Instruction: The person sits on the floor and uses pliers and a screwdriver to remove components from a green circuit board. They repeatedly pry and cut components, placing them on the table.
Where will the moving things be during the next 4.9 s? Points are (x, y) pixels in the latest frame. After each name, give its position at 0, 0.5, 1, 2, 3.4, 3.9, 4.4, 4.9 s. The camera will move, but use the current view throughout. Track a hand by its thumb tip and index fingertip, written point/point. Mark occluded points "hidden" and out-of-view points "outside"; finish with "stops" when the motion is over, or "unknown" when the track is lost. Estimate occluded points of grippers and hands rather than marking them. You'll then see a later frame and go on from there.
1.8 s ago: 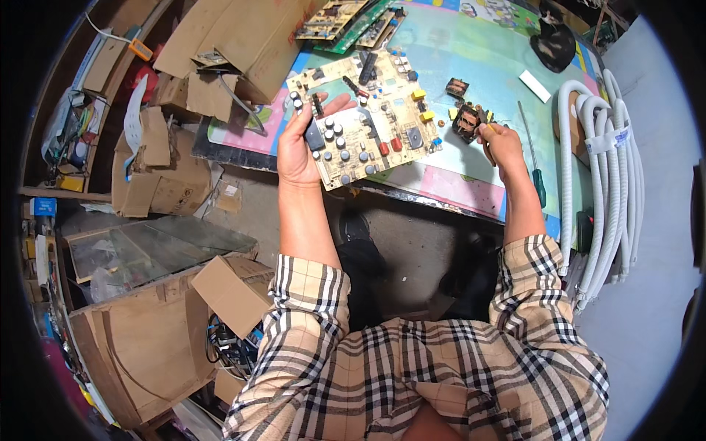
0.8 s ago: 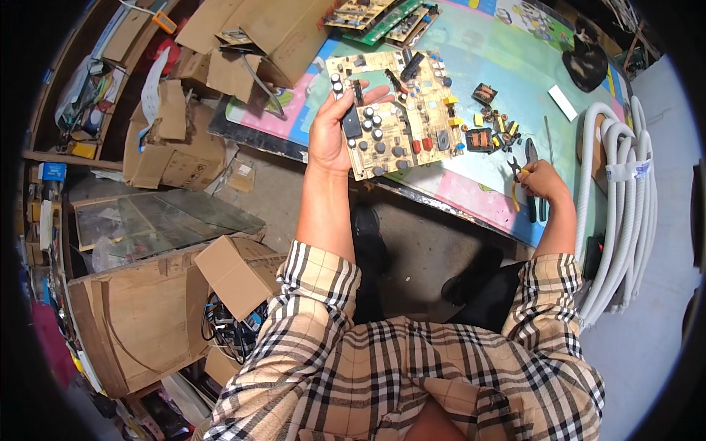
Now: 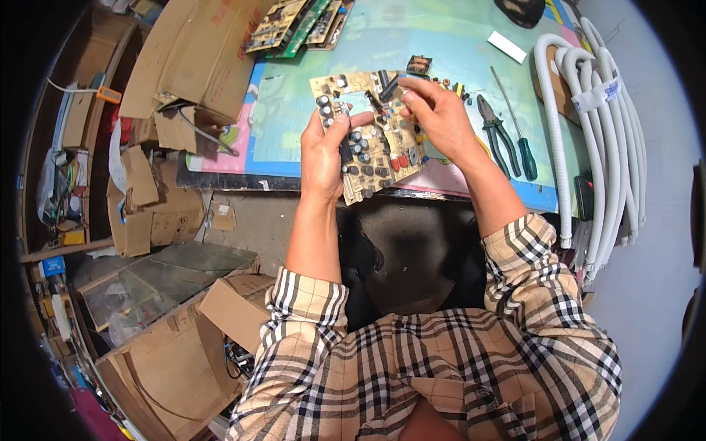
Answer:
beige circuit board: (368, 135) (370, 136) (345, 139) (333, 135) (346, 122) (349, 126) stops
large green-handled pliers: (495, 131) (495, 131) (495, 131) (488, 130) (400, 194) (400, 190) (396, 186) (395, 185)
left hand: (342, 113)/(348, 102) (345, 117)/(350, 106) (314, 123)/(312, 113) (320, 134)/(312, 120) (351, 134)/(352, 123) (354, 134)/(357, 123) (352, 134)/(352, 119) (345, 133)/(344, 120)
right hand: (409, 96)/(402, 86) (401, 103)/(402, 99) (428, 127)/(430, 110) (490, 136)/(504, 136) (421, 215)/(404, 216) (423, 208)/(404, 206) (416, 204)/(400, 194) (409, 209)/(408, 206)

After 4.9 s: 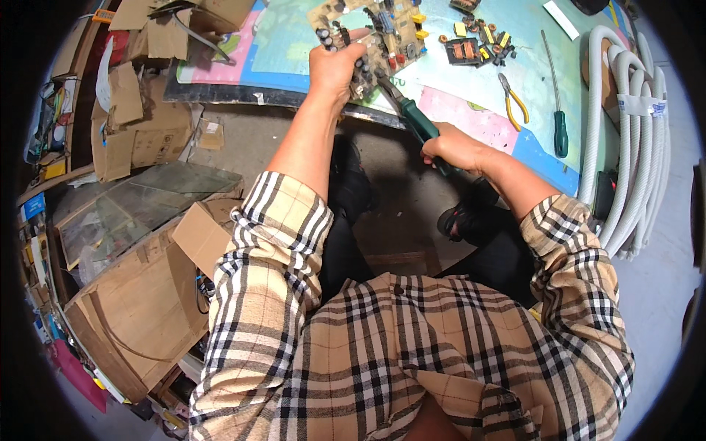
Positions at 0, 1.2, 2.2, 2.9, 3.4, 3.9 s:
beige circuit board: (372, 43) (362, 38) (388, 27) (390, 31) (357, 40) (347, 37)
large green-handled pliers: (415, 117) (487, 64) (424, 112) (420, 116) (409, 117) (480, 74)
left hand: (366, 47)/(367, 33) (354, 44)/(355, 32) (376, 48)/(384, 33) (378, 51)/(386, 38) (347, 43)/(348, 32) (339, 42)/(341, 31)
right hand: (426, 149)/(424, 146) (490, 91)/(467, 87) (437, 146)/(440, 151) (429, 147)/(426, 153) (426, 152)/(436, 134) (470, 101)/(468, 110)

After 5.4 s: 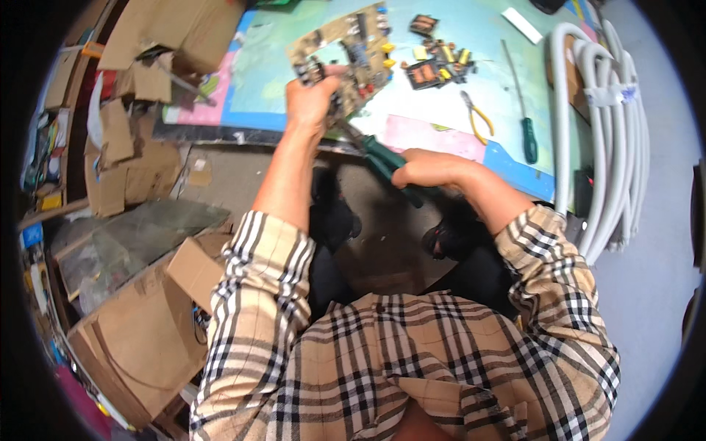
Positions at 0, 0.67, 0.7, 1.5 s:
beige circuit board: (346, 63) (320, 76) (312, 75) (316, 68)
large green-handled pliers: (378, 155) (381, 164) (382, 168) (441, 88)
left hand: (337, 82)/(342, 70) (305, 80)/(307, 70) (302, 78)/(304, 67) (307, 77)/(312, 65)
right hand: (398, 184)/(406, 186) (400, 197)/(405, 168) (402, 198)/(407, 168) (447, 104)/(433, 104)

